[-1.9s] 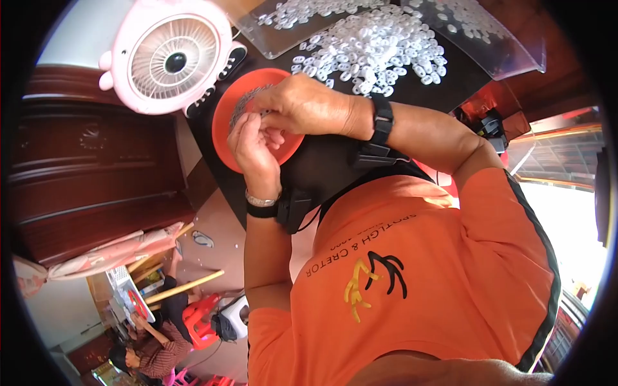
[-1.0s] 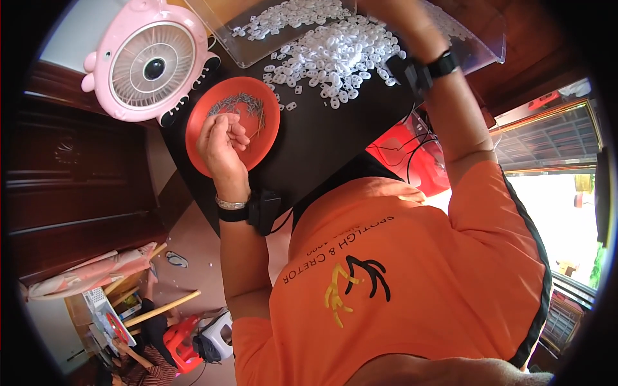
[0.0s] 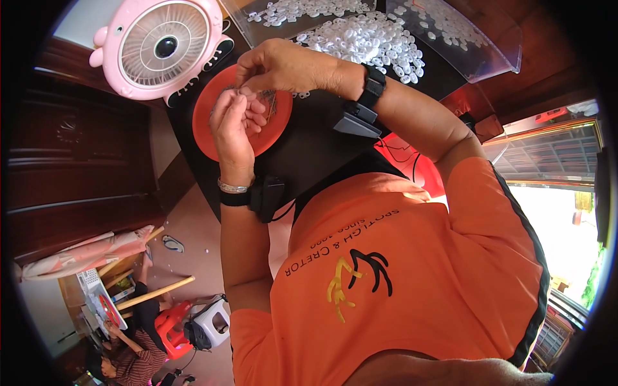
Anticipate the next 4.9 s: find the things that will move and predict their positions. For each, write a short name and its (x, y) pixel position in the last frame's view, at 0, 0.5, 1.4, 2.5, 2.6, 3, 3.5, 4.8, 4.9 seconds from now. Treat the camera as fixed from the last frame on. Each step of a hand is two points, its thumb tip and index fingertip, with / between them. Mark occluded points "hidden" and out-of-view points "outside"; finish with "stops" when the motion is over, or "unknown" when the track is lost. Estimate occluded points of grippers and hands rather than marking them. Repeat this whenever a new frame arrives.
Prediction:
small white two-hole plastic piece: (238, 92) (222, 98) (200, 104) (229, 98) (233, 97) (235, 98) (228, 105) (236, 99) (238, 100)
left hand: (239, 94)/(252, 96) (218, 100)/(228, 100) (198, 105)/(206, 104) (225, 99)/(236, 102) (231, 99)/(242, 102) (233, 98)/(243, 102) (225, 105)/(234, 108) (235, 99)/(243, 107) (235, 100)/(244, 107)
right hand: (244, 94)/(246, 87) (238, 95)/(234, 90) (258, 124)/(252, 123) (236, 82)/(233, 82) (235, 80)/(231, 80) (234, 88)/(229, 86) (227, 100)/(216, 96) (236, 90)/(231, 88) (237, 91)/(231, 88)

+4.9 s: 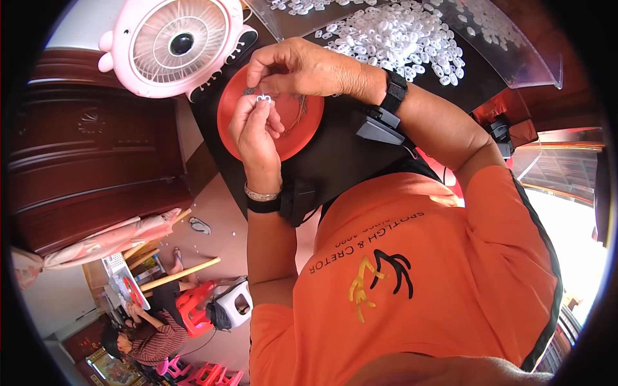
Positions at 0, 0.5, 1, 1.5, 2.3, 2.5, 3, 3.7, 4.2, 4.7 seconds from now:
right hand: (262, 90)/(256, 87) (263, 89)/(259, 87) (264, 92)/(260, 90) (264, 93)/(259, 91) (258, 95)/(261, 89) (259, 94)/(264, 90) (313, 44)/(309, 43) (262, 82)/(258, 84) (259, 79)/(257, 82) (262, 92)/(252, 90)

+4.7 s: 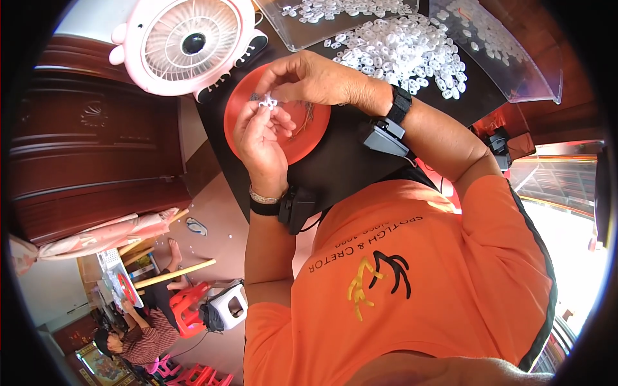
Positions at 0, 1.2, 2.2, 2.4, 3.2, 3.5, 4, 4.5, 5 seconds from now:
small white two-hole plastic piece: (267, 104) (267, 104) (264, 104) (265, 104) (265, 109) (261, 104) (257, 87) hidden hidden
white oval plastic cap: (268, 98) (268, 90) (266, 101) (267, 101) (266, 107) (262, 102) (258, 86) hidden hidden
left hand: (259, 106)/(270, 109) (264, 106)/(274, 112) (259, 104)/(272, 107) (260, 103)/(274, 106) (256, 110)/(272, 111) (250, 107)/(265, 105) (247, 110)/(264, 109) (246, 105)/(264, 105) (242, 108)/(261, 107)
right hand: (271, 97)/(262, 94) (271, 88)/(265, 88) (280, 111)/(261, 100) (278, 115)/(259, 100) (271, 116)/(263, 106) (268, 117)/(257, 96) (265, 102)/(262, 80) unknown

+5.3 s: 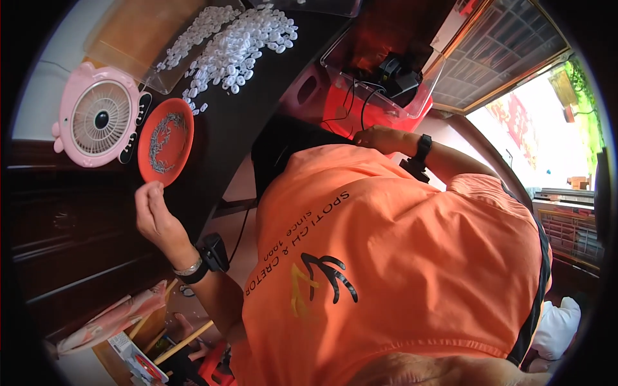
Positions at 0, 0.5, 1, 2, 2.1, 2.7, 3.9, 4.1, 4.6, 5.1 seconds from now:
red plastic plate of pins: (166, 143) (166, 143) (166, 143) (166, 143) (166, 143) (166, 143) (166, 143) (166, 143) (174, 147) (168, 172)
left hand: (151, 186)/(156, 180) (186, 215)/(171, 209) (186, 217)/(173, 210) (198, 211)/(181, 206) (198, 211)/(182, 206) (197, 212)/(182, 206) (160, 180)/(155, 170) (150, 143)/(147, 135) (149, 187)/(150, 183) (145, 209)/(149, 203)
right hand: (362, 152)/(354, 147) (357, 133)/(353, 132) (288, 105)/(288, 110) (270, 124)/(268, 124) (269, 127)/(267, 127) (267, 142)/(265, 140) (274, 73)/(272, 74) (191, 77)/(189, 76) (197, 97)/(190, 94) (198, 102)/(193, 99)

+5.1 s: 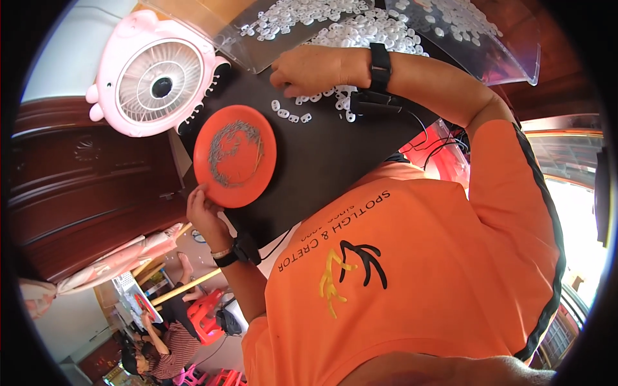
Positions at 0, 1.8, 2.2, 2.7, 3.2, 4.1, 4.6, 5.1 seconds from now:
red plastic plate of pins: (235, 156) (246, 125) stops
small white two-hole plastic piece: hidden hidden hidden hidden (269, 74) (253, 122) stops
right hand: (293, 97)/(286, 89) (326, 223)/(314, 214) (410, 125)/(405, 119) (299, 61)/(297, 55) (275, 73)/(269, 72) (261, 122)/(252, 118) (264, 124)/(250, 118) (262, 122)/(256, 116)

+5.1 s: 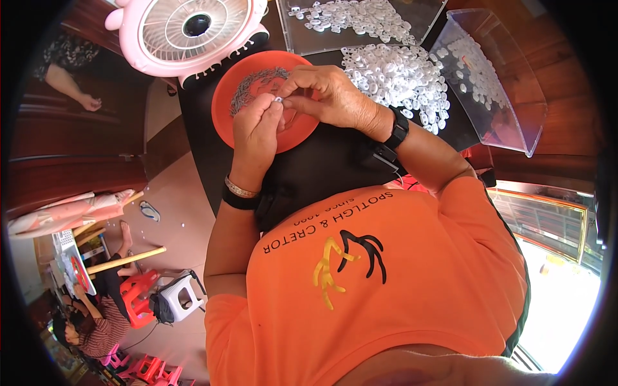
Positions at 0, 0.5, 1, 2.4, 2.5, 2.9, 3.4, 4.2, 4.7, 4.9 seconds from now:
small white two-hole plastic piece: (278, 99) (279, 99) (235, 89) (253, 92) (257, 94) (283, 103) (275, 101) stops
thin metal pin: hidden hidden hidden (270, 79) (273, 77) (274, 86) (275, 97) stops
left hand: (277, 103)/(282, 114) (275, 100)/(282, 113) (232, 89)/(246, 95) (252, 93)/(265, 100) (254, 94)/(265, 100) (283, 107)/(285, 109) (274, 105)/(279, 111) stops
right hand: (288, 105)/(286, 98) (295, 102)/(290, 94) (272, 92)/(272, 87) (277, 82)/(275, 84) (276, 76)/(276, 80) (270, 91)/(279, 101) (273, 97)/(278, 107) (282, 95)/(284, 90) stops

